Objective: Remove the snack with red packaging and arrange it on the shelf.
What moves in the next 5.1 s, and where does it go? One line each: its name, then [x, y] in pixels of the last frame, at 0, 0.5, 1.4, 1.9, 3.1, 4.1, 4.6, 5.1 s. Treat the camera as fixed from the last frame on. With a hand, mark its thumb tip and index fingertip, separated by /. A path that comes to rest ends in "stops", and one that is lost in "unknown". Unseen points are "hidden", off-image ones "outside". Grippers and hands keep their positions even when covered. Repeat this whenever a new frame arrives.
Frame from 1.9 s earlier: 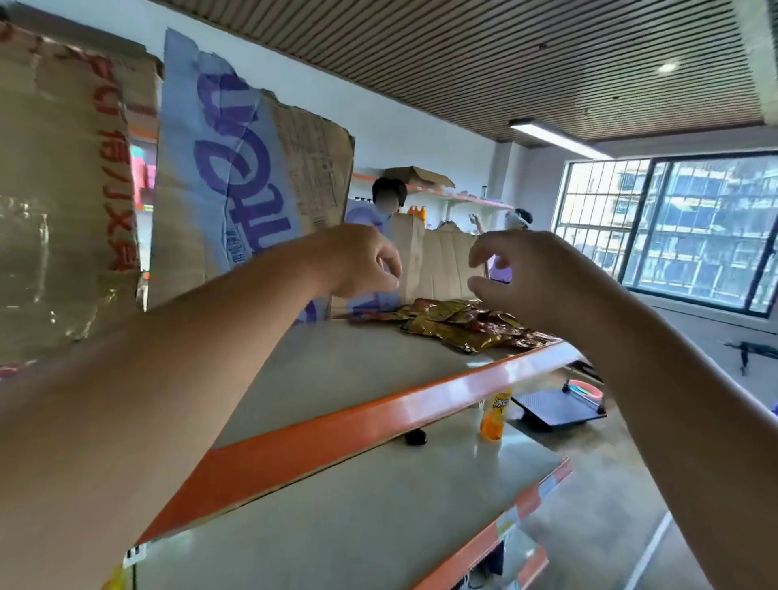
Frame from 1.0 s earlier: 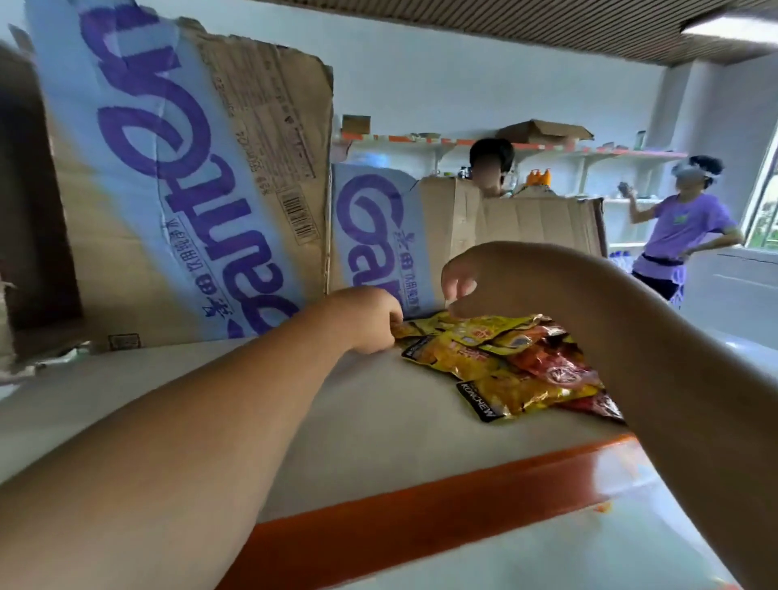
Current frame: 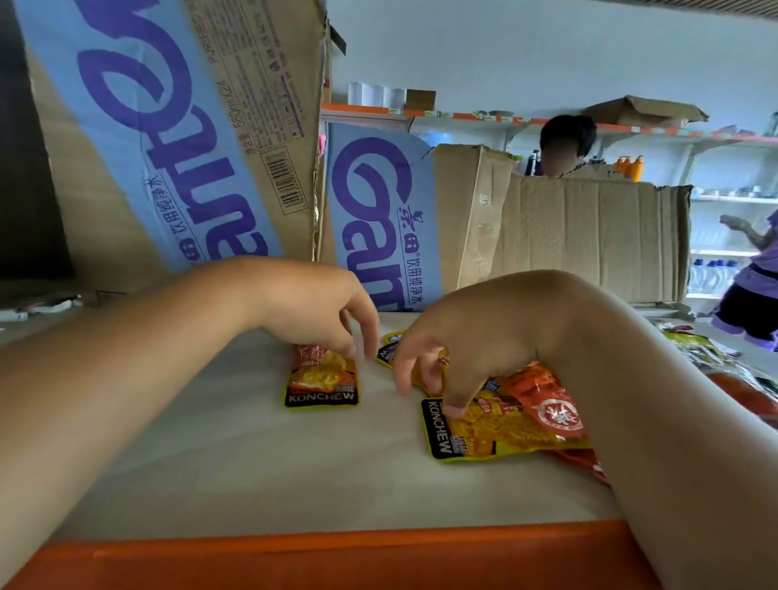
red snack packet: [322, 369] [299, 370] [299, 370] [295, 369] [153, 365] hidden outside outside
red snack packet: hidden hidden [429, 295] [366, 366] [249, 391] hidden outside outside
left hand: [362, 355]/[383, 362] [366, 371]/[353, 364] [363, 368]/[354, 358] [322, 387]/[310, 366] [153, 414]/[150, 368] unknown
right hand: [441, 416]/[395, 394] [488, 373]/[502, 343] [448, 231]/[443, 246] [375, 330]/[313, 379] [256, 415]/[270, 373] unknown

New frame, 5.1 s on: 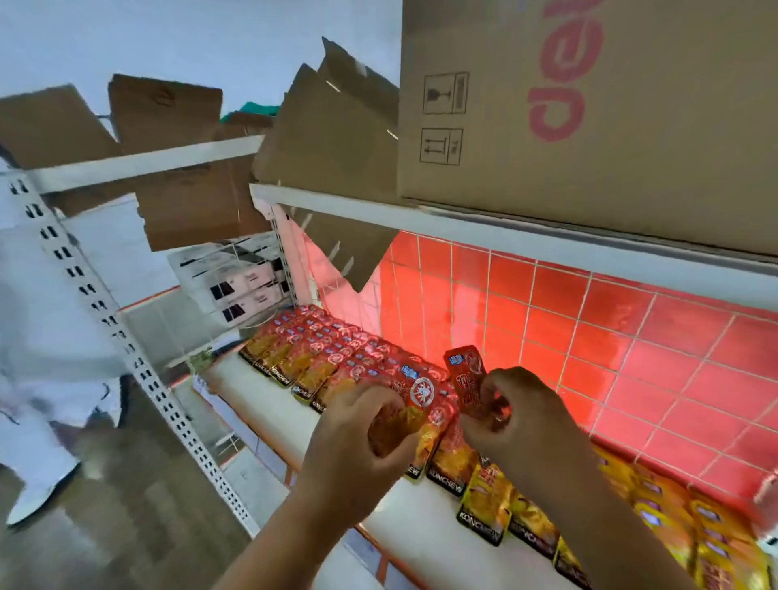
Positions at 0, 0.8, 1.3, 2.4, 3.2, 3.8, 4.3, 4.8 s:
red snack packet: [404, 408] [395, 441] [388, 443] [372, 426] [263, 345] stops
red snack packet: [472, 387] [462, 453] [455, 462] [444, 454] stops
left hand: [417, 438]/[405, 413] [390, 476]/[392, 446] [381, 475]/[385, 447] [369, 458]/[370, 435] [264, 362]/[263, 351] [267, 362]/[261, 348] [268, 359]/[262, 345] [265, 358]/[259, 342]
right hand: [458, 420]/[486, 416] [434, 446]/[465, 446] [423, 436]/[459, 446] [436, 424]/[445, 427] [297, 362]/[309, 360] [285, 355]/[295, 355] [287, 357]/[298, 356] [287, 361]/[297, 359]

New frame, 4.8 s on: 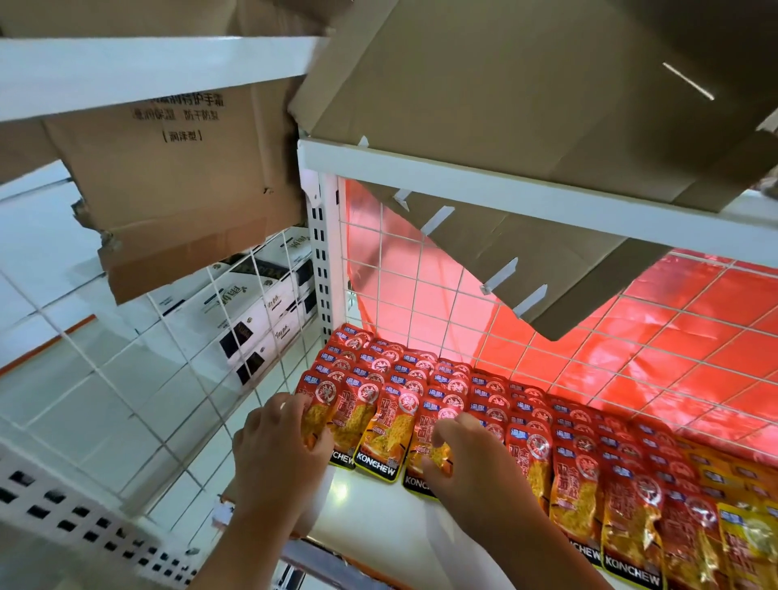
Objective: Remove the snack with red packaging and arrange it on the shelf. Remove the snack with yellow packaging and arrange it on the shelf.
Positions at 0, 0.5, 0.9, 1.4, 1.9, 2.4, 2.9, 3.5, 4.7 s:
red snack packet: [316, 408] [301, 416] stops
left hand: [328, 434]/[308, 408] [438, 426]/[413, 392] outside unknown
right hand: [417, 456]/[429, 446] [506, 458]/[509, 416] outside unknown

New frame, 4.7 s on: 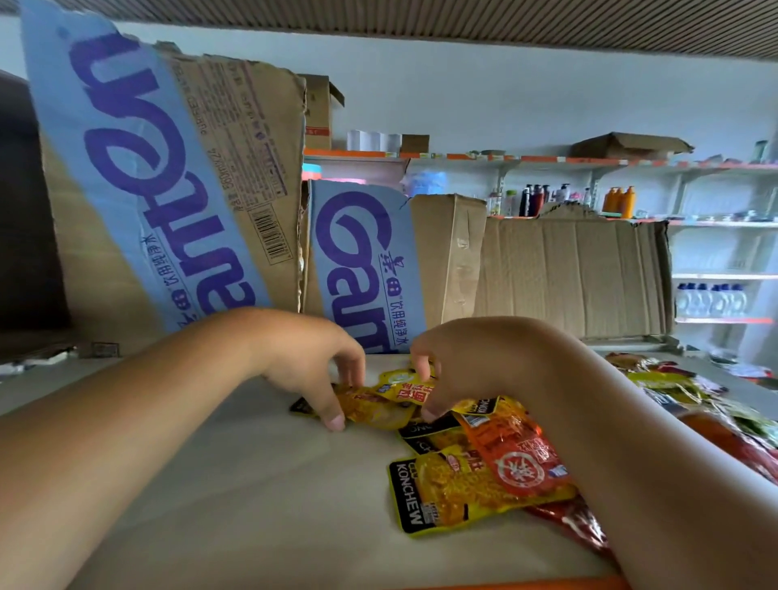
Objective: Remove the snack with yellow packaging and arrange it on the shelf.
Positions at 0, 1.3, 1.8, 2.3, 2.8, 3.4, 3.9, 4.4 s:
yellow snack packet: [362, 408] outside hidden hidden hidden outside outside outside
yellow snack packet: [419, 392] [150, 332] hidden hidden outside outside outside outside
left hand: [346, 428]/[368, 388] [103, 392]/[97, 338] unknown
right hand: [418, 417]/[416, 376] [199, 375]/[204, 328] unknown

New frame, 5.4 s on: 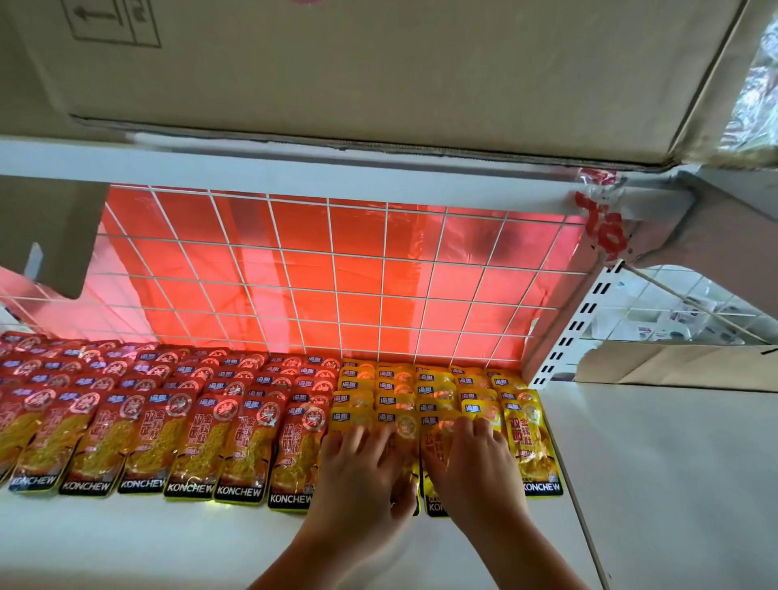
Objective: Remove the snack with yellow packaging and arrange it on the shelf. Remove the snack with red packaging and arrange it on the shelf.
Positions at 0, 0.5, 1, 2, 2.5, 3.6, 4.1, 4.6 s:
left hand: [413, 488]/[407, 450] [426, 451]/[419, 411] [496, 321]/[523, 257] unknown
right hand: [424, 438]/[449, 432] [425, 412]/[445, 395] [523, 293]/[521, 243] unknown

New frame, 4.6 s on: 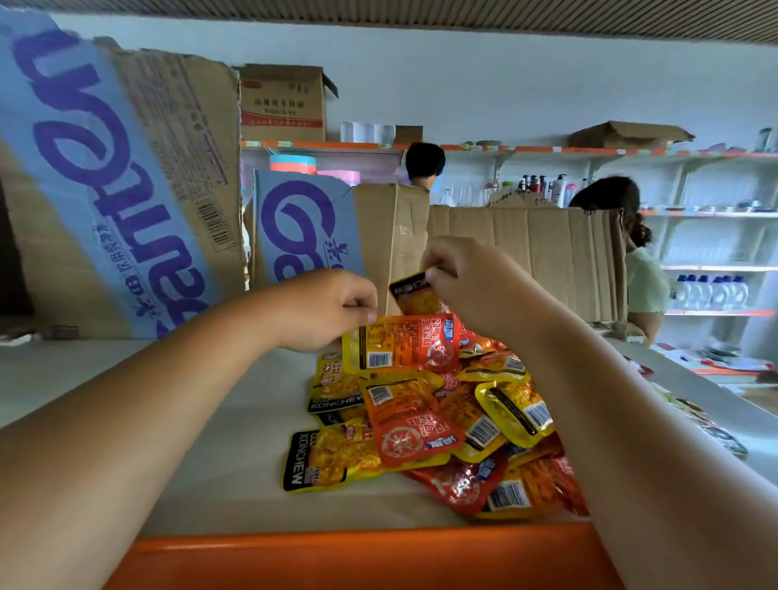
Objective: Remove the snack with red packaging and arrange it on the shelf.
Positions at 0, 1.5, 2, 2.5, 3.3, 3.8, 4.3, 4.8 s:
red snack packet: [401, 343] [315, 391] [309, 387] [320, 329] outside hidden hidden outside
red snack packet: [425, 304] [428, 355] [419, 381] [402, 332] [114, 350] outside hidden outside
left hand: [373, 314]/[365, 327] [354, 391]/[325, 371] [334, 395]/[328, 367] [319, 353]/[320, 324] outside unknown
right hand: [431, 270]/[421, 280] [464, 302]/[447, 309] [446, 388]/[425, 376] [403, 359]/[399, 328] [68, 381]/[135, 347] outside unknown

